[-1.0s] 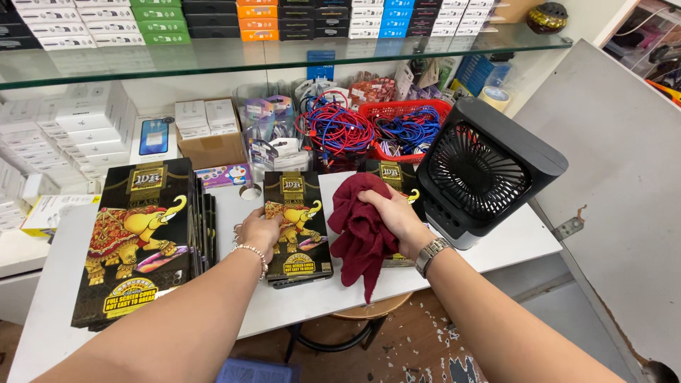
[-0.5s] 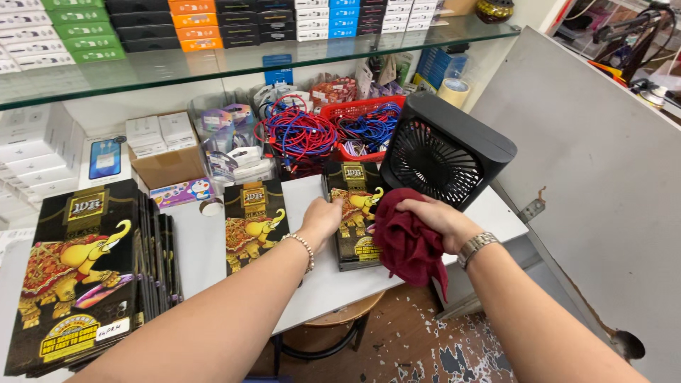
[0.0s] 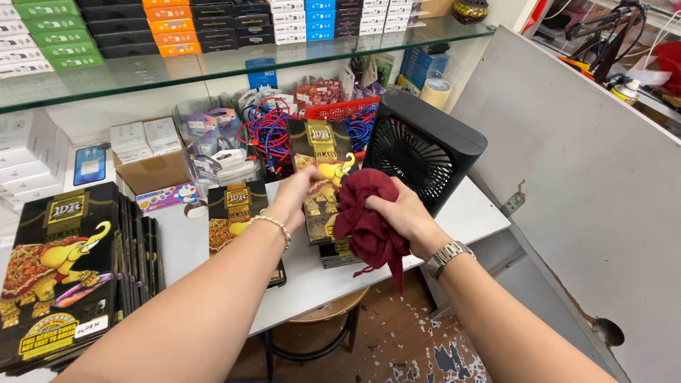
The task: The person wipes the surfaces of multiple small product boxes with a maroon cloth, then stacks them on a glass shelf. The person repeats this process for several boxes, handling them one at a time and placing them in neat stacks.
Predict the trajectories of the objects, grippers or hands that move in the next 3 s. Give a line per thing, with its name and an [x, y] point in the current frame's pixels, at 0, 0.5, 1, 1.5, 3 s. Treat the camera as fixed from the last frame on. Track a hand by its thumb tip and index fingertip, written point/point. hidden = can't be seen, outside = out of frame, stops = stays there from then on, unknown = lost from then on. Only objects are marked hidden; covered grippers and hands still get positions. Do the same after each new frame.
maroon cloth: [369, 221] [276, 147] [232, 156] [292, 169] [335, 203]
black box with gold elephant: [325, 179] [258, 219] [124, 218] [159, 237] [210, 226]
left hand: [320, 173]/[327, 177] [263, 150]/[269, 168] [206, 197]/[206, 195] [216, 189]/[230, 187] [205, 199]/[209, 196]
right hand: [370, 199]/[373, 187] [266, 164]/[265, 137] [226, 114]/[226, 98] [285, 112]/[276, 108] [249, 223]/[252, 208]

